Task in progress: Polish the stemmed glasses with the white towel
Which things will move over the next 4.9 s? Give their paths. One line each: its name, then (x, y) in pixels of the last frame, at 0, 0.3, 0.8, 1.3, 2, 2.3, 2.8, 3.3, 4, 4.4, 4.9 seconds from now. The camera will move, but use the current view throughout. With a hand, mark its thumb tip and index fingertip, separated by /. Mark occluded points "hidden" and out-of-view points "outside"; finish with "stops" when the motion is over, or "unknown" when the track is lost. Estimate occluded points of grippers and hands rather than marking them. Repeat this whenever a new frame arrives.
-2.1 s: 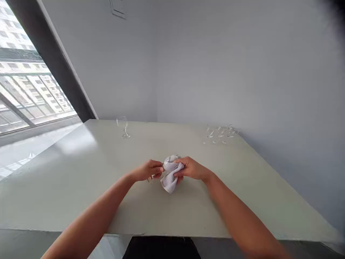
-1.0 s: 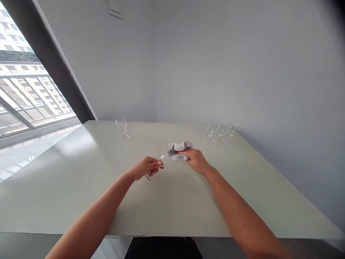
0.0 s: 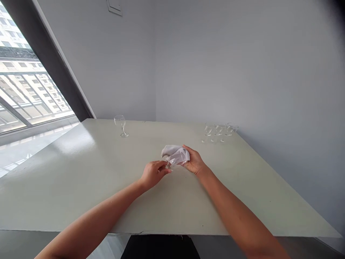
left hand: (171, 169)/(169, 168) (165, 159)/(164, 152) (150, 150)/(159, 150) (163, 159)/(162, 149) (152, 150)/(144, 148) (156, 154)/(152, 151) (151, 150)/(149, 145) (158, 159)/(145, 147) (167, 167)/(157, 150) (170, 177)/(171, 165) (168, 172)/(170, 164)
right hand: (182, 145)/(179, 150) (182, 150)/(175, 146) (172, 158)/(165, 153) (160, 165)/(155, 164) (168, 160)/(161, 159) (160, 174)/(150, 176) (165, 164)/(162, 159) (165, 159)/(160, 159) (162, 165)/(158, 165) (189, 140)/(189, 145) (194, 138)/(195, 141)

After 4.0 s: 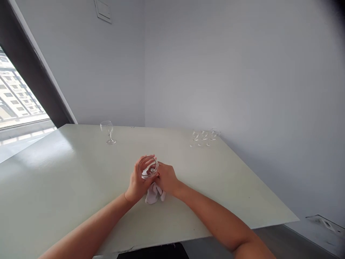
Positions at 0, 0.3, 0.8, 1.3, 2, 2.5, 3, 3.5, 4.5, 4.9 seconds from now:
left hand: (158, 174)/(148, 157) (161, 184)/(162, 171) (159, 178)/(161, 170) (146, 173)/(149, 171) (111, 141)/(99, 140) (122, 136)/(115, 133) (150, 156)/(146, 146) (157, 165)/(153, 151) (159, 176)/(159, 167) (157, 171)/(157, 163)
right hand: (153, 172)/(149, 172) (179, 145)/(179, 150) (183, 144)/(184, 146) (153, 177)/(159, 179) (166, 163)/(167, 166) (170, 160)/(168, 164) (184, 153)/(187, 153) (161, 172)/(158, 158) (161, 179)/(159, 178) (165, 179)/(161, 175)

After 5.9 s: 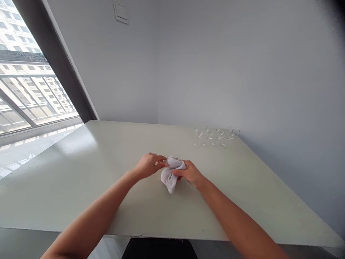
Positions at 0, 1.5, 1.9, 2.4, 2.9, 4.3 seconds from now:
left hand: (166, 165)/(167, 163) (166, 169)/(166, 169) (161, 163)/(161, 162) (170, 171)/(168, 170) (170, 163)/(168, 151) (171, 161)/(170, 155)
right hand: (173, 171)/(172, 170) (180, 173)/(169, 167) (194, 158)/(183, 149) (182, 158)/(174, 160) (188, 152)/(182, 151) (175, 160)/(170, 164)

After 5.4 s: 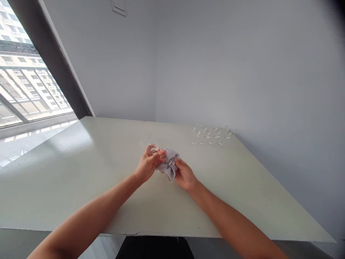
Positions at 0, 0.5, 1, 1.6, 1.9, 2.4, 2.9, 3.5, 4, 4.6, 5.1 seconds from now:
left hand: (162, 152)/(158, 149) (160, 155)/(153, 149) (163, 160)/(158, 154) (172, 170)/(168, 150) (172, 172)/(171, 157) (160, 156)/(162, 151) (163, 163)/(162, 163) (156, 142)/(157, 137) (167, 168)/(161, 155) (147, 135)/(144, 130) (80, 145)/(71, 141)
right hand: (174, 157)/(171, 156) (171, 157)/(165, 166) (174, 163)/(169, 156) (176, 152)/(175, 149) (183, 143)/(183, 144) (185, 143)/(186, 142) (172, 167)/(174, 169) (170, 178)/(165, 167) (171, 171)/(168, 166) (172, 171)/(170, 175) (171, 173)/(170, 175)

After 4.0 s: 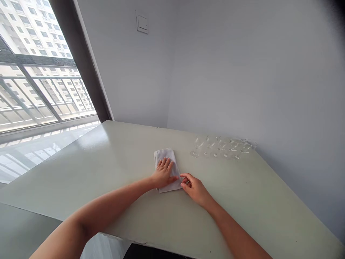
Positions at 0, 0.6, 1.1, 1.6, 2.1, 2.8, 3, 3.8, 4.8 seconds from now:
left hand: (178, 178)/(173, 164) (160, 142)/(157, 136) (101, 147)/(95, 143) (82, 173)/(77, 164) (159, 206)/(164, 183) (150, 169)/(150, 162) (150, 169)/(150, 163) (152, 169)/(152, 164) (154, 169)/(154, 165)
right hand: (183, 183)/(179, 177) (183, 183)/(181, 185) (182, 184)/(181, 186) (180, 186)/(179, 189) (181, 182)/(176, 182) (163, 159)/(170, 151) (173, 142)/(181, 136) (184, 194)/(182, 179) (239, 225)/(239, 207)

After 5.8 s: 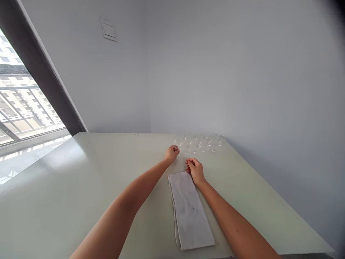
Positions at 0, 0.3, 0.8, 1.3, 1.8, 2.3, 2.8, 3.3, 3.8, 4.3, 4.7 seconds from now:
left hand: (179, 152)/(178, 148) (149, 145)/(149, 144) (110, 146)/(109, 145) (113, 150)/(106, 146) (189, 151)/(186, 145) (150, 150)/(149, 148) (107, 153)/(105, 151) (106, 163)/(98, 160) (117, 168)/(114, 164) (145, 173)/(148, 168) (106, 163)/(106, 167)
right hand: (189, 162)/(187, 161) (188, 163)/(187, 162) (187, 163)/(186, 163) (187, 163)/(186, 163) (188, 163)/(186, 163) (186, 164)/(185, 165) (186, 166)/(184, 165) (192, 162)/(192, 160) (193, 149)/(196, 146) (142, 174)/(142, 157) (162, 172)/(159, 167)

